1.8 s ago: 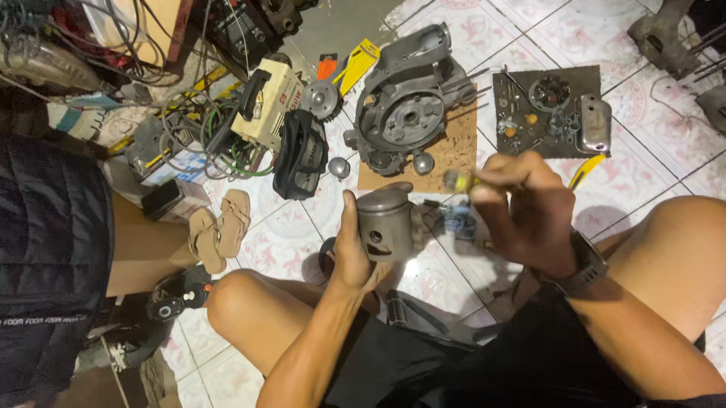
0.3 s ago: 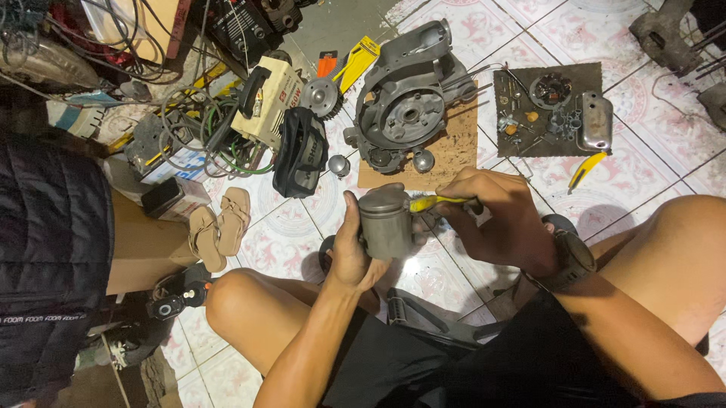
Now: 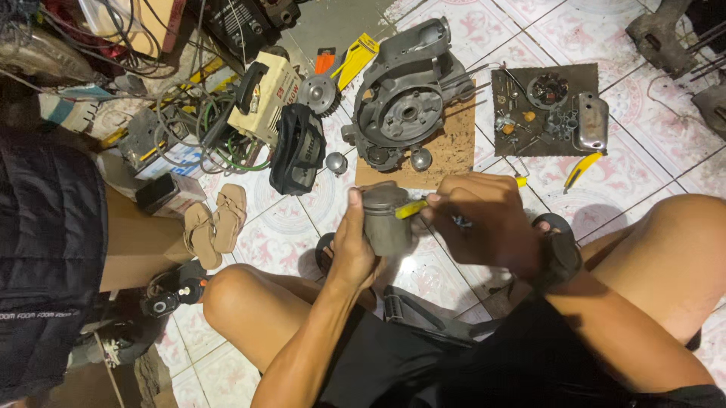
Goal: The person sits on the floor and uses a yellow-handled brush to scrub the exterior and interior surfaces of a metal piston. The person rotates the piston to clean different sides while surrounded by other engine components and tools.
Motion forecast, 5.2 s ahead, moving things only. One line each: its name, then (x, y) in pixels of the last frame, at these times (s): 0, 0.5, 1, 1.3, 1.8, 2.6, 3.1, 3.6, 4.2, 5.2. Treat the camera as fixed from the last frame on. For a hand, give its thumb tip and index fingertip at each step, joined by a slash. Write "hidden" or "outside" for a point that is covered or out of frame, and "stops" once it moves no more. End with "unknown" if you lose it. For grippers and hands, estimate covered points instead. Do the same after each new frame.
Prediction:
gray metal piston: (386, 221) (386, 220) (377, 228) (386, 222) (394, 224) (405, 222) (410, 220) (413, 223) (401, 215) (395, 218)
yellow-handled brush: (459, 197) (461, 194) (463, 185) (456, 190) (447, 190) (441, 193) (443, 198) (442, 199) (459, 187) (460, 200)
left hand: (354, 192)/(398, 180) (353, 189)/(383, 179) (345, 212)/(394, 192) (349, 203)/(409, 187) (355, 202)/(421, 201) (383, 202)/(410, 198) (386, 197)/(408, 212) (393, 199)/(402, 199) (394, 206)/(392, 179) (376, 197)/(392, 184)
right hand: (424, 199)/(439, 221) (433, 202)/(442, 217) (455, 187)/(457, 177) (451, 192)/(447, 180) (430, 206)/(432, 187) (428, 220)/(414, 172) (430, 230)/(414, 175) (427, 227)/(410, 172) (439, 196)/(442, 176) (431, 209)/(445, 225)

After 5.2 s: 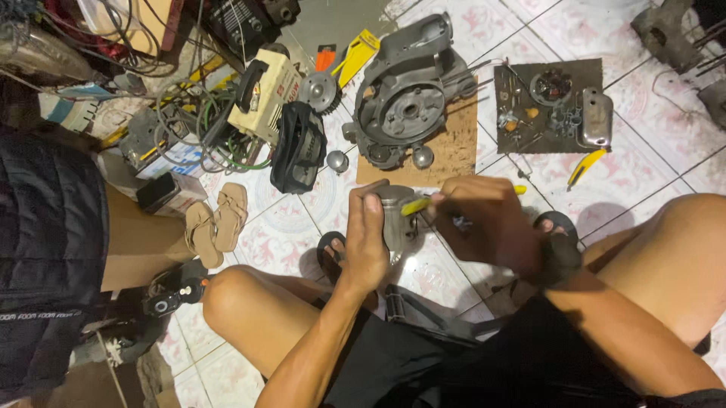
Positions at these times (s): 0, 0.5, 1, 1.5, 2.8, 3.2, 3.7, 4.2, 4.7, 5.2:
yellow-handled brush: (463, 199) (470, 196) (465, 202) (470, 201) (471, 203) (479, 201) (482, 198) (480, 175) (461, 194) (464, 194)
left hand: (377, 196)/(393, 182) (368, 198)/(380, 181) (378, 203)/(381, 185) (367, 200)/(379, 179) (375, 203)/(383, 184) (376, 195)/(384, 176) (369, 199)/(379, 177) (348, 193)/(394, 173) (385, 217)/(382, 171) (403, 220)/(391, 176)
right hand: (433, 209)/(447, 224) (439, 194)/(459, 222) (434, 207)/(452, 230) (439, 207)/(453, 228) (440, 212)/(452, 225) (441, 213)/(454, 223) (453, 207)/(456, 213) (476, 184)/(473, 175) (445, 196)/(452, 199) (436, 203)/(445, 217)

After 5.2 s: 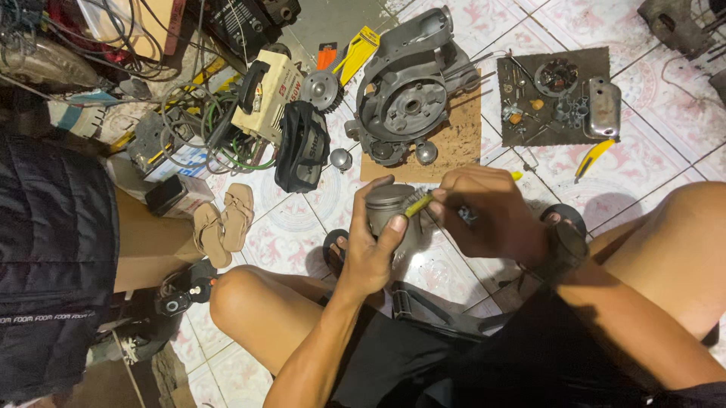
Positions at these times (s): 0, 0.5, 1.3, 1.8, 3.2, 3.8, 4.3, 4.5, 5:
left hand: (400, 221)/(389, 177) (420, 228)/(378, 179) (418, 232)/(370, 183) (421, 224)/(372, 177) (424, 230)/(390, 182) stops
right hand: (433, 203)/(443, 216) (429, 206)/(439, 219) (431, 201)/(446, 223) (431, 200)/(442, 212) (438, 191)/(441, 204) (445, 201)/(443, 214) (441, 202)/(441, 216) (436, 195)/(438, 216) (421, 197)/(419, 214)

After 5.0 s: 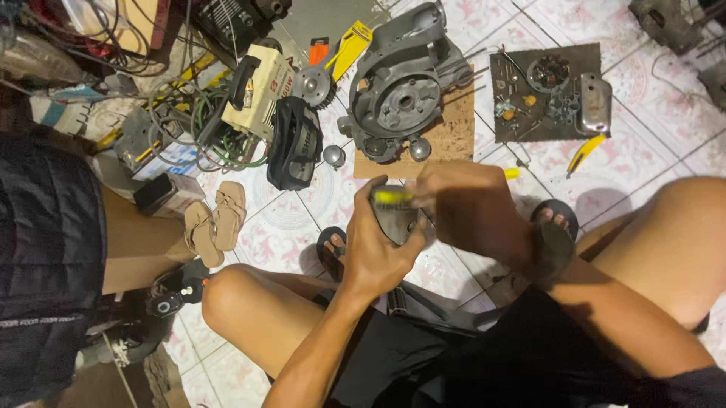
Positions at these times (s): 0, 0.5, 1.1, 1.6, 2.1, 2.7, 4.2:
yellow-handled brush: (447, 186) (458, 183) (465, 183) (457, 186) (480, 161) (451, 203) (452, 212)
left hand: (423, 226)/(384, 178) (408, 218)/(368, 163) (418, 225)/(381, 178) (414, 225)/(377, 176) (358, 190)/(388, 167) (354, 185)/(382, 171) (364, 183)/(387, 171)
right hand: (417, 192)/(415, 209) (438, 184)/(443, 186) (424, 200)/(446, 213) (417, 207)/(436, 216) (468, 159)/(470, 148) (416, 215)/(421, 221) (415, 232)/(431, 232)

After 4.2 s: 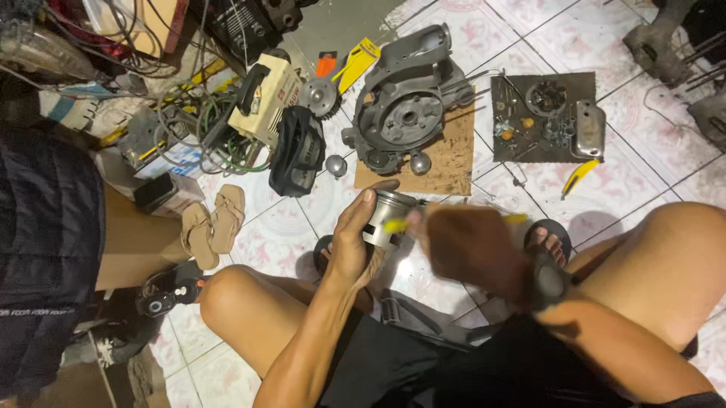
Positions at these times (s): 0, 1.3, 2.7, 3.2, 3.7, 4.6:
gray metal piston: (388, 220) (379, 213) (376, 219) stops
yellow-handled brush: (454, 222) (450, 220) (439, 214) (436, 236) (441, 223) (435, 233)
left hand: (371, 190)/(392, 180) (357, 189)/(388, 180) (336, 190)/(378, 177) (331, 200)/(374, 181) (350, 209)/(365, 172) (343, 195)/(370, 176)
right hand: (417, 240)/(433, 241) (415, 221)/(424, 235) (418, 224)/(416, 213) (402, 241)/(409, 255) (403, 223)/(404, 224) (401, 241)/(402, 240)

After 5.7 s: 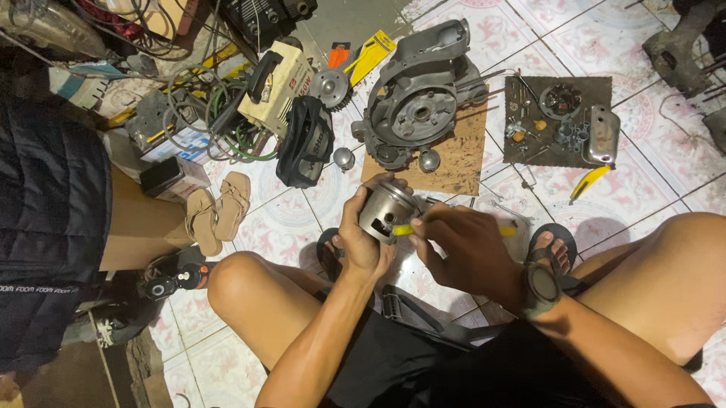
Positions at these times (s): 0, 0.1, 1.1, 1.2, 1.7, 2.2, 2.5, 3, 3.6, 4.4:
yellow-handled brush: (454, 230) (455, 230) (445, 238) (445, 238) (438, 235) (447, 228) (446, 228) (474, 200) (475, 189) (458, 223)
left hand: (364, 192)/(389, 175) (364, 191)/(389, 175) (357, 184)/(386, 174) (356, 184)/(385, 173) (363, 189)/(390, 176) (358, 188)/(386, 175) (355, 187)/(382, 174) (355, 182)/(390, 173) (365, 176)/(408, 177) (360, 180)/(400, 177)
right hand: (414, 233)/(421, 238) (417, 233)/(422, 236) (417, 232)/(424, 239) (417, 234)/(426, 243) (407, 227)/(420, 237) (418, 225)/(429, 235) (420, 224)/(422, 233) (434, 202)/(433, 197) (442, 202)/(440, 213) (422, 218)/(422, 227)

